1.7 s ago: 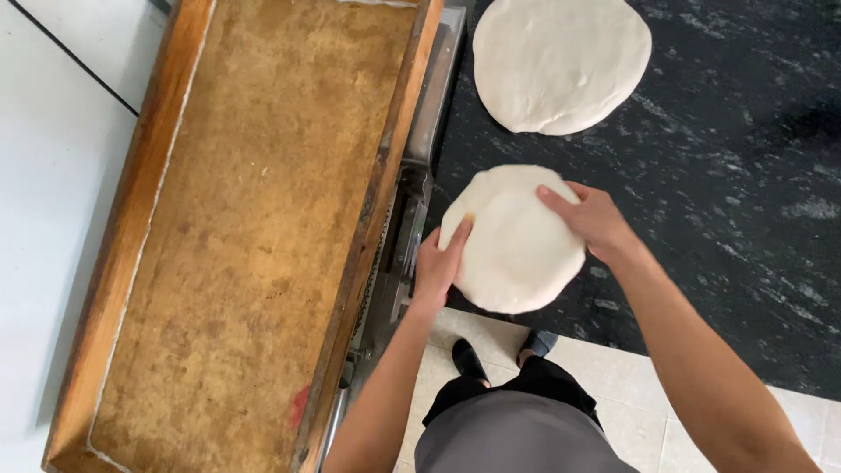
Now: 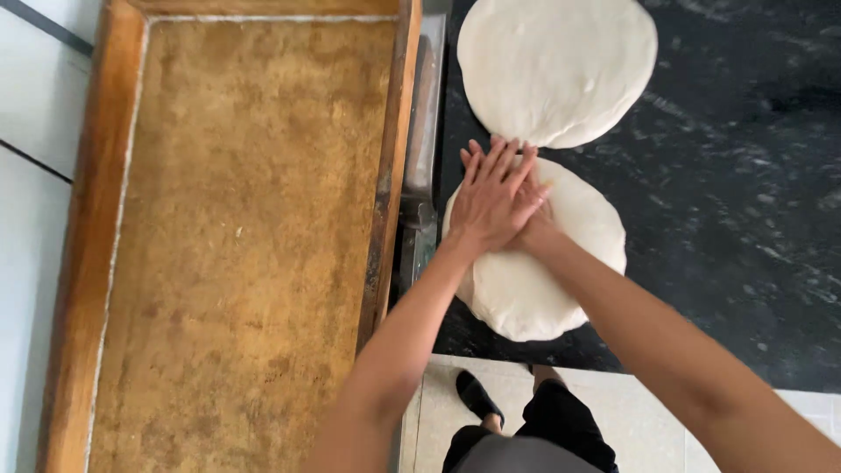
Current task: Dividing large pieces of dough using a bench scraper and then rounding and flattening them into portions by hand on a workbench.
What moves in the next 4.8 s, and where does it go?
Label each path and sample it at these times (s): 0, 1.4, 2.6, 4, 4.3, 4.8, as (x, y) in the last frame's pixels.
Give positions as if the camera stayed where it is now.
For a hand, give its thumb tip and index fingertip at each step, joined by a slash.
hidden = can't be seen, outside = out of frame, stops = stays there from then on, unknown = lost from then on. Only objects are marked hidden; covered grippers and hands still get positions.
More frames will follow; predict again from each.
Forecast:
flat round dough disc: (536, 250) (552, 235) (552, 255) (532, 225) (527, 245) (525, 249)
left hand: (541, 188)/(527, 143) (590, 278)/(564, 220) (509, 281)/(457, 245) (547, 186)/(540, 145) (610, 218)/(564, 168) (625, 295)/(573, 237)
right hand: (470, 203)/(468, 150) (548, 277)/(557, 219) (451, 225)/(446, 180) (545, 193)/(540, 147) (563, 213)/(559, 163) (571, 249)/(572, 208)

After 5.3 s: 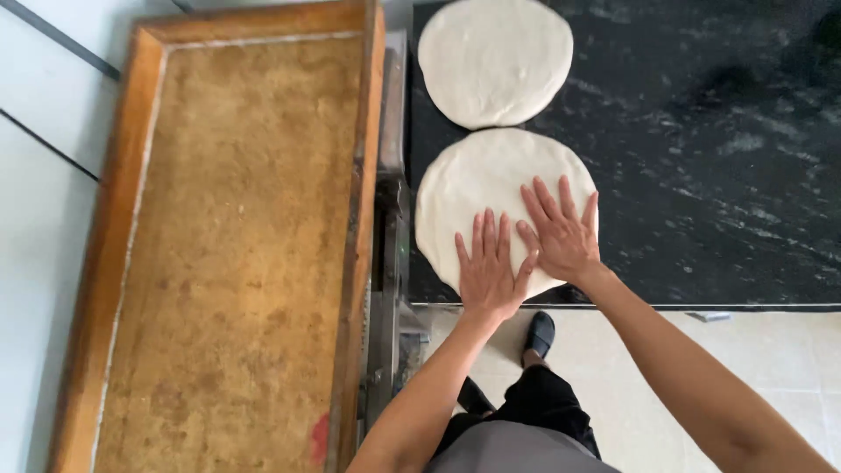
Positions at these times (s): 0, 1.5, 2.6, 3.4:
flat round dough disc: (506, 213) (514, 220) (515, 188) (515, 188)
left hand: (533, 254)/(501, 214) (486, 163)/(474, 134) (521, 239)/(519, 206) unknown
right hand: (521, 224)/(527, 185) (485, 173)/(489, 136) (521, 229)/(534, 192) outside

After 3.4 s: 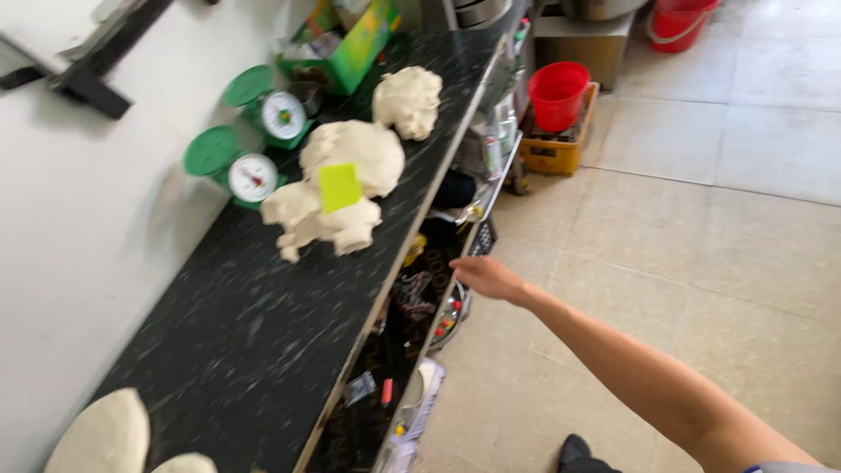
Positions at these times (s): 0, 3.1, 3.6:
right hand: (454, 275)/(448, 267) (633, 96)/(621, 97) (629, 90)/(616, 91)

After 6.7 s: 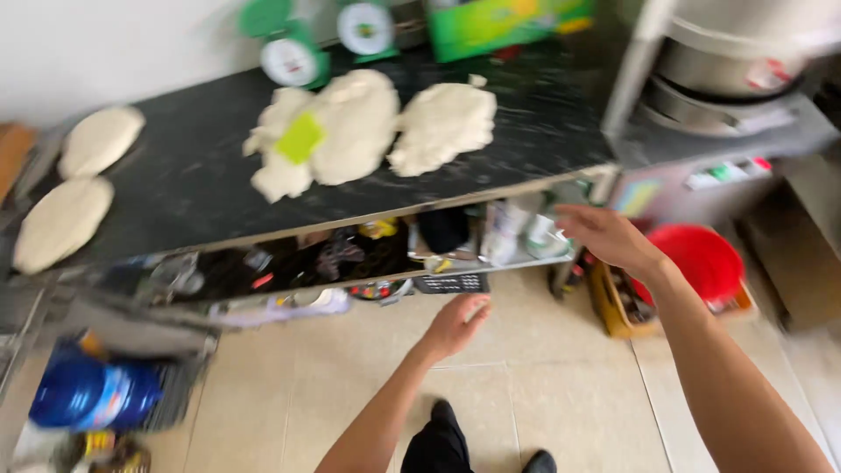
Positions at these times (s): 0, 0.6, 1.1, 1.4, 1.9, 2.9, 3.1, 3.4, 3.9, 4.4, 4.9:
lime green dough scraper: (300, 137) (300, 137) (272, 141) (274, 115) (268, 140) (353, 107) (408, 111) (431, 115) (327, 56) (268, 66) (273, 98)
medium lump of dough: (280, 147) (280, 147) (280, 147) (280, 147) (280, 147) (280, 147) (280, 147) (280, 147) (280, 147) (280, 147) (287, 132)
small scrap of dough: hidden (250, 146) (250, 146) (266, 146) (246, 139) (260, 51) (366, 24) (411, 8) (354, 8) hidden hidden
left hand: (485, 311)/(486, 300) (253, 237)/(263, 230) (240, 154)/(239, 165) (265, 145)/(264, 146) (260, 142)/(257, 128) (294, 67)/(295, 58) (394, 34)/(395, 36) (431, 30)/(440, 30) (246, 30)/(258, 34) (251, 78)/(255, 82) (261, 98)/(253, 95)
right hand: (562, 227)/(553, 210) (301, 152)/(309, 142) (275, 143)/(286, 116) (264, 111)/(275, 113) (262, 132)/(271, 128) (346, 91)/(358, 96) (403, 95)/(414, 101) (427, 100)/(435, 104) (317, 47)/(327, 46) (265, 64)/(273, 56) (268, 98)/(268, 96)

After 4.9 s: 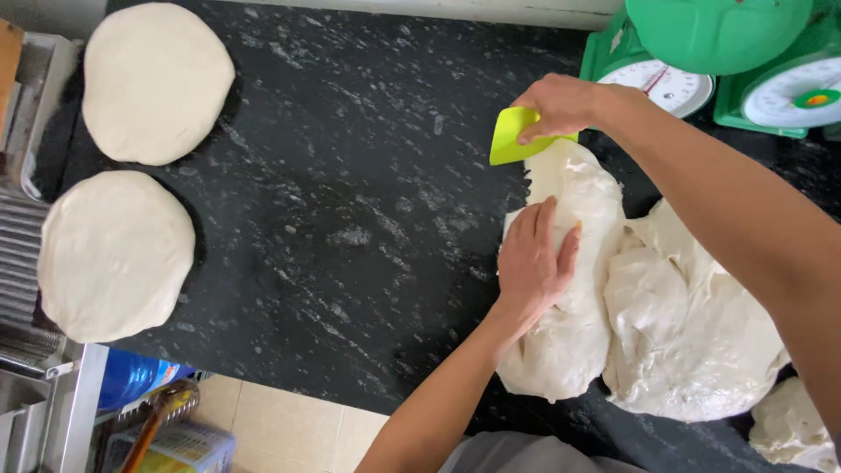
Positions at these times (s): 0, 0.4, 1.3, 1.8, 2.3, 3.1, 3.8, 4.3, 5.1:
lime green dough scraper: (526, 135) (477, 200) (565, 190) (617, 251) (521, 252) (524, 275) (533, 353) (541, 285) (457, 262)
medium lump of dough: (562, 269) (562, 303) (535, 312) (542, 305) (497, 324) (473, 307) (475, 295) (422, 250) (398, 257)
left hand: (577, 233)/(551, 199) (568, 314)/(547, 270) (526, 325)/(478, 277) (532, 304)/(545, 234) (468, 350)/(465, 295) (491, 328)/(503, 280) (509, 307)/(525, 266) (402, 195)/(408, 167) (370, 204)/(377, 203)
right hand: (525, 144)/(516, 124) (507, 209)/(498, 187) (557, 197)/(568, 191) (610, 261)/(632, 259) (541, 269)/(555, 268) (530, 282)/(542, 287) (521, 333)/(526, 334) (551, 276)/(584, 283) (474, 245)/(489, 246)

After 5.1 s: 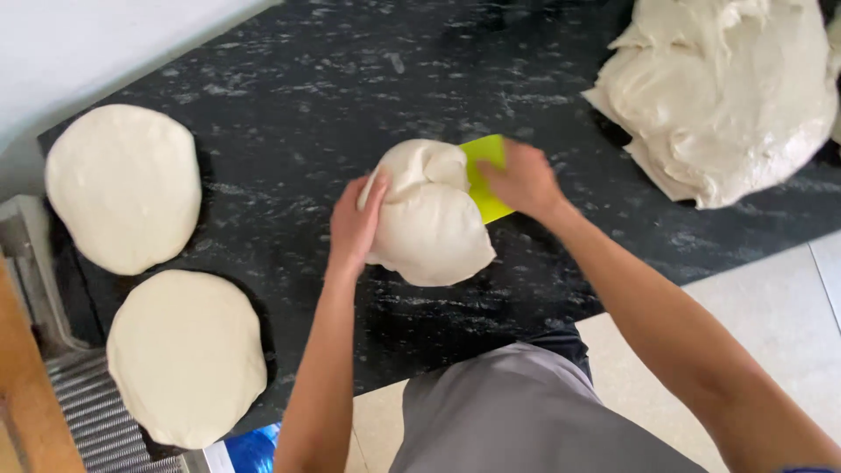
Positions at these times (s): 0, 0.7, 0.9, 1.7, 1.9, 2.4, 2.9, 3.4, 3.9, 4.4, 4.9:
lime green dough scraper: (486, 177) (555, 129) stops
medium lump of dough: (427, 213) (424, 198) (427, 169) (439, 234) (438, 227) (445, 185) (463, 194) (451, 196) (441, 181) (456, 198) (455, 188)
left hand: (376, 173)/(378, 174) (367, 167)/(361, 157) (359, 125)/(367, 133) (349, 207)/(345, 188) (381, 225)/(366, 209) (377, 175)/(382, 165) (428, 120)/(446, 142) (390, 202)/(376, 183) (375, 195)/(372, 175) (424, 126)/(429, 141) (396, 203)/(377, 180)
right hand: (489, 158)/(501, 152) (441, 173)/(479, 127) (449, 97)/(465, 70) (498, 173)/(496, 150) (483, 220)/(500, 177) (488, 128)/(488, 145) (473, 111)/(474, 141) (488, 186)/(513, 124) (467, 112)/(469, 119) (461, 119)/(471, 141) (494, 164)/(509, 114)

